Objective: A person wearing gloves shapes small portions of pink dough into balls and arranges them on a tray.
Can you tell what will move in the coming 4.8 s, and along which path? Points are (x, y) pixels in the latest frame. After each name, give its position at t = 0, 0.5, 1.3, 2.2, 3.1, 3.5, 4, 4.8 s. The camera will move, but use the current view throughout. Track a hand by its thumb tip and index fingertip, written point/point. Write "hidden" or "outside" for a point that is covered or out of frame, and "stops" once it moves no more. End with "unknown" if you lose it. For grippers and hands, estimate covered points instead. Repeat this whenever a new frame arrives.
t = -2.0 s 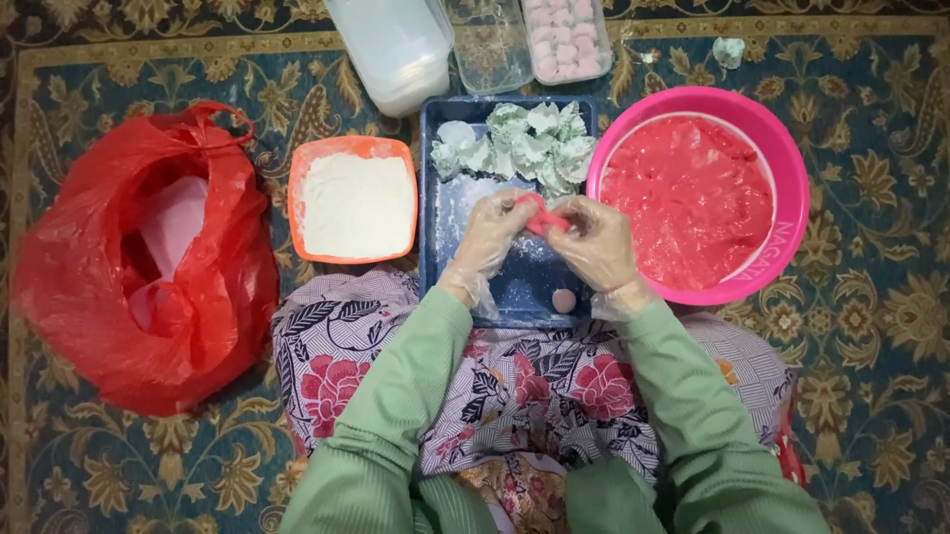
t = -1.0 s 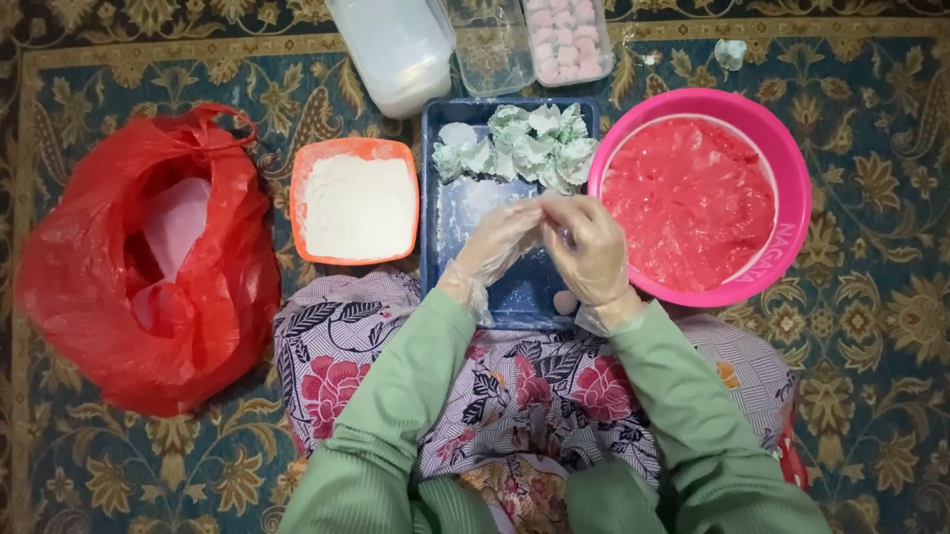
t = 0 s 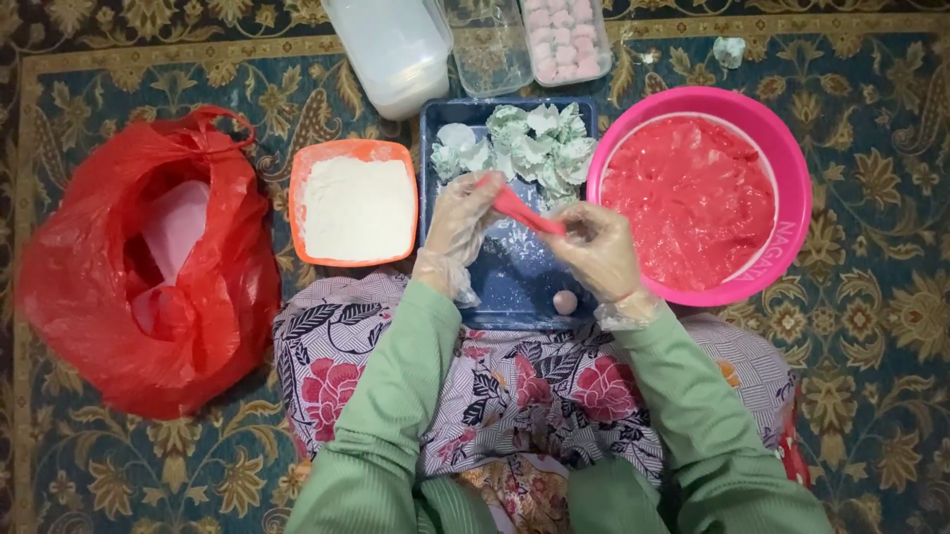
small pink dough portion: (521, 211) (552, 197) (542, 215) (550, 207) (545, 215) (547, 198) (545, 209) (541, 225)
left hand: (503, 177)/(504, 179) (538, 196)/(546, 186) (542, 206)/(540, 203) (540, 202)/(547, 201) (541, 205)/(540, 199) (515, 190)/(518, 183) (544, 204)/(551, 202) (540, 214)/(538, 217)
right hand: (534, 234)/(546, 220) (563, 211)/(579, 175) (530, 225)/(539, 210) (564, 210)/(576, 179) (550, 221)/(560, 205) (581, 199)/(591, 187) (539, 217)/(538, 199) (530, 238)/(539, 211)

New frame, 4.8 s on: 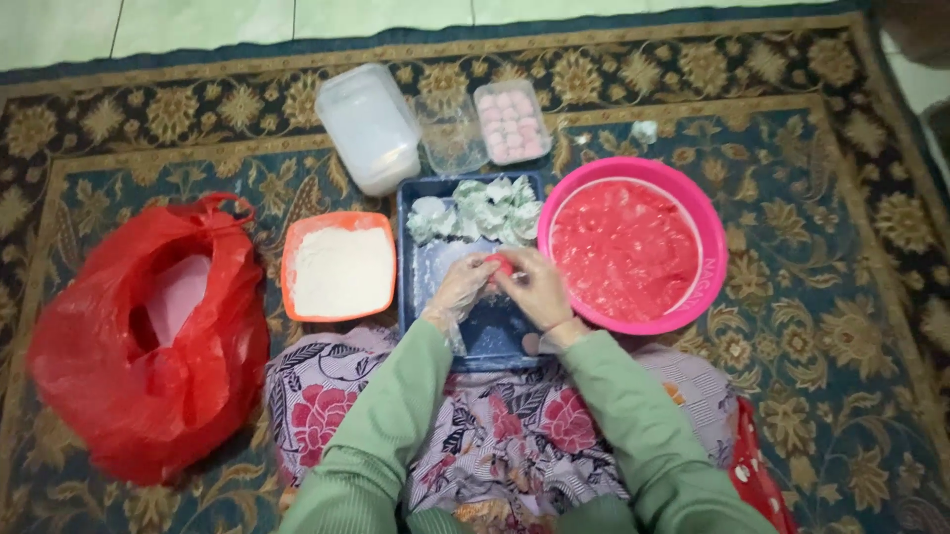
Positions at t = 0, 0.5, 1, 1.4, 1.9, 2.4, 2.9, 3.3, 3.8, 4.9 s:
small pink dough portion: (502, 266) (497, 288) (510, 280) (501, 276) (499, 251) (495, 261) (495, 269) (498, 254) (496, 260) (506, 266)
left hand: (501, 258)/(501, 261) (498, 280)/(497, 287) (510, 264)/(511, 270) (510, 272)/(508, 279) (474, 243)/(472, 244) (489, 253)/(493, 256) (494, 255)/(494, 261) (474, 245)/(473, 243) (493, 248)/(496, 250) (510, 268)/(509, 253)
right hand: (491, 275)/(497, 252) (490, 299)/(492, 274) (496, 289)/(499, 271) (499, 285)/(502, 271) (525, 250)/(530, 238) (487, 273)/(493, 246) (490, 273)/(493, 259) (517, 257)/(525, 244) (495, 266)/(496, 251) (511, 268)/(509, 252)

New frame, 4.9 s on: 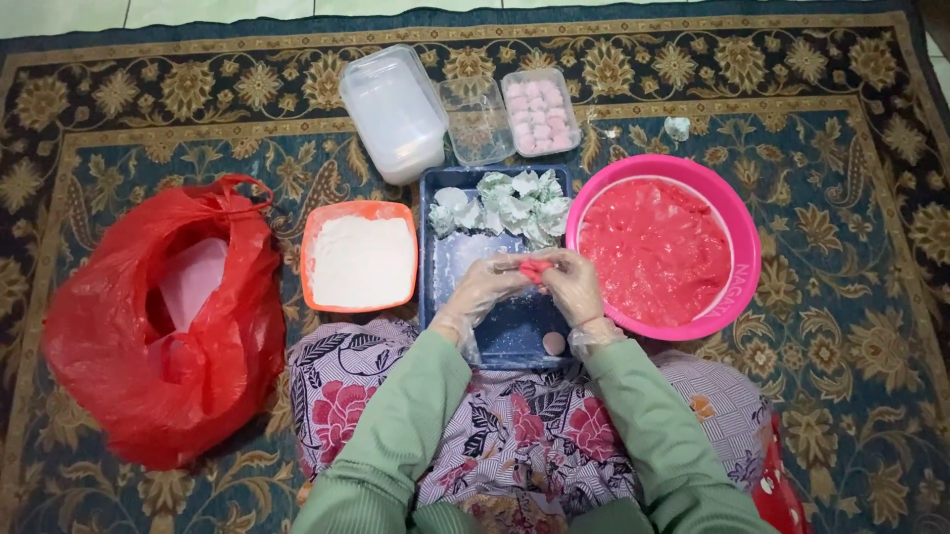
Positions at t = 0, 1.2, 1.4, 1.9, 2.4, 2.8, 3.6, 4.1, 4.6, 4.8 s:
small pink dough portion: (534, 270) (531, 265) (529, 268) (525, 273) (526, 272) (526, 274) (522, 260) (535, 262) (518, 268) (484, 258)
left hand: (542, 274)/(540, 257) (523, 254)/(522, 265) (522, 256)/(522, 258) (529, 263)/(523, 258) (525, 254)/(520, 249) (523, 257)/(528, 255) (519, 252)/(514, 241) (485, 236)/(510, 236) (517, 255)/(520, 251) (479, 241)/(482, 236)
right hand: (538, 272)/(537, 255) (516, 272)/(525, 256) (529, 260)/(527, 255) (523, 262)/(527, 257) (505, 283)/(511, 255) (528, 265)/(524, 256) (530, 258)/(536, 239) (540, 258)/(528, 244) (531, 262)/(535, 240) (546, 263)/(577, 223)

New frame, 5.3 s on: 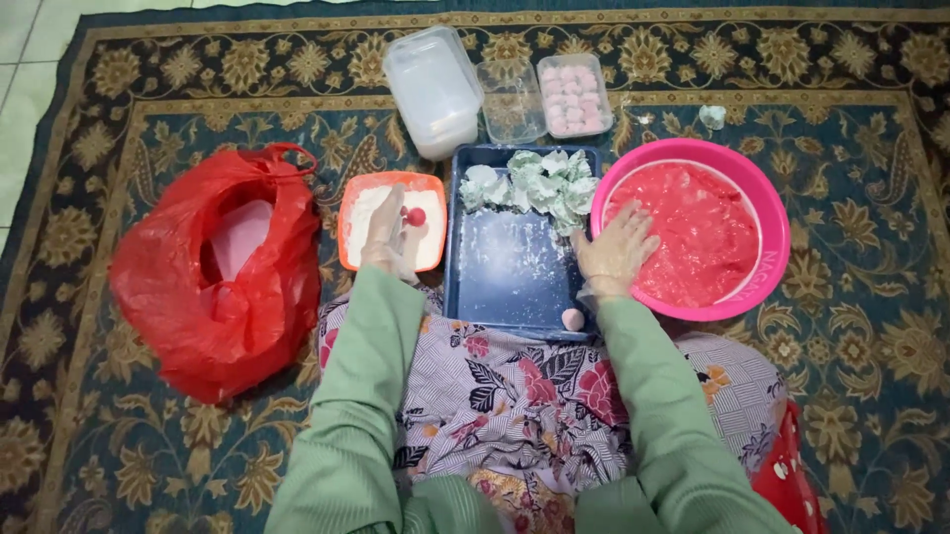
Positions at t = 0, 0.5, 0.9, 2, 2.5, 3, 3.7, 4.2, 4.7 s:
small pink dough portion: (416, 217) (404, 223) (429, 218) (400, 217) (403, 229) (406, 241) (412, 231) (415, 226) (417, 221)
left hand: (396, 179)/(405, 202) (403, 230)/(388, 223) (426, 229)/(433, 223) (388, 222)/(389, 226) (400, 222)/(406, 222) (382, 219)/(386, 216) (401, 228)/(409, 225) (415, 241)/(423, 244) (426, 212)/(419, 213)
right hand: (575, 232)/(637, 203) (581, 229)/(638, 201) (582, 230)/(630, 197) (581, 231)/(624, 196) stops

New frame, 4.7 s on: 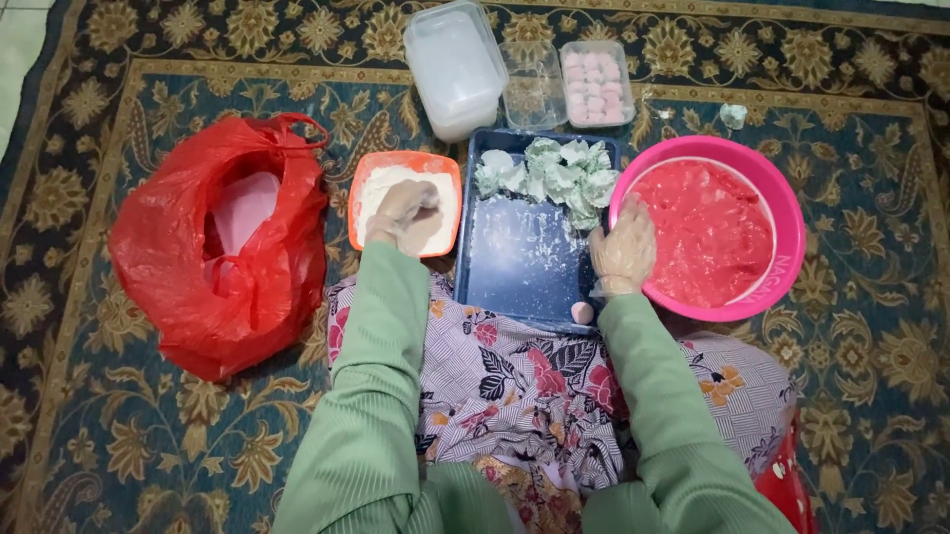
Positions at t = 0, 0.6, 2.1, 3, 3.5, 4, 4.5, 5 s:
small pink dough portion: (427, 206) (424, 205) (429, 201) (551, 242) hidden hidden hidden hidden
left hand: (437, 196)/(430, 197) (428, 183)/(427, 197) (430, 188)/(421, 195) (535, 210)/(560, 206) (559, 229)/(585, 212) (563, 240)/(565, 221) (530, 200)/(549, 183) (571, 227)/(570, 232)
right hand: (601, 230)/(636, 194) (601, 231)/(635, 195) (607, 225)/(637, 195) (547, 249)/(551, 222) (577, 225)/(574, 197) (546, 252)/(547, 218) (524, 260)/(526, 224) (565, 226)/(578, 193)

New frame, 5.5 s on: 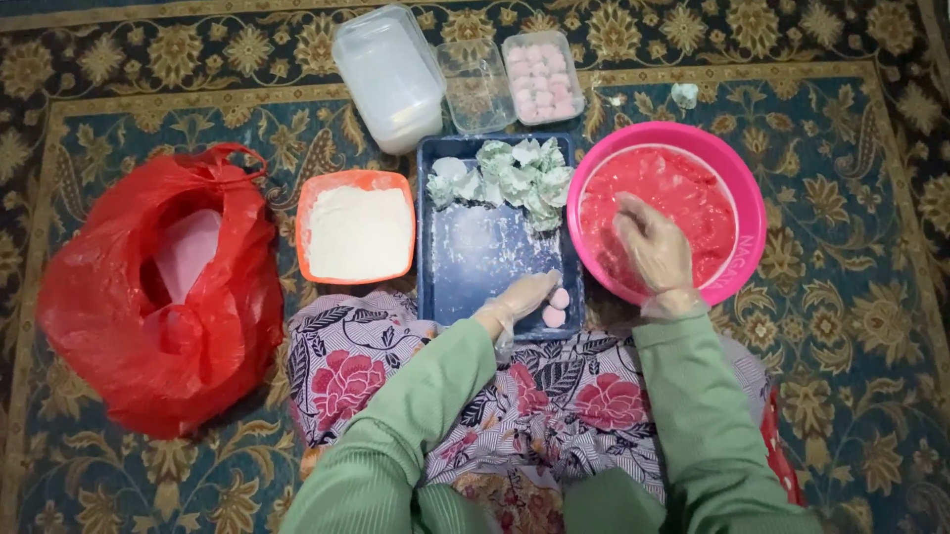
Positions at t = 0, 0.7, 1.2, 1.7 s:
left hand: (555, 279)/(554, 296) (556, 252)/(553, 219) (562, 248)/(566, 224) (572, 272)/(586, 263)
right hand: (616, 220)/(619, 198) (595, 206)/(561, 186) (597, 220)/(575, 182) (576, 224)/(564, 200)

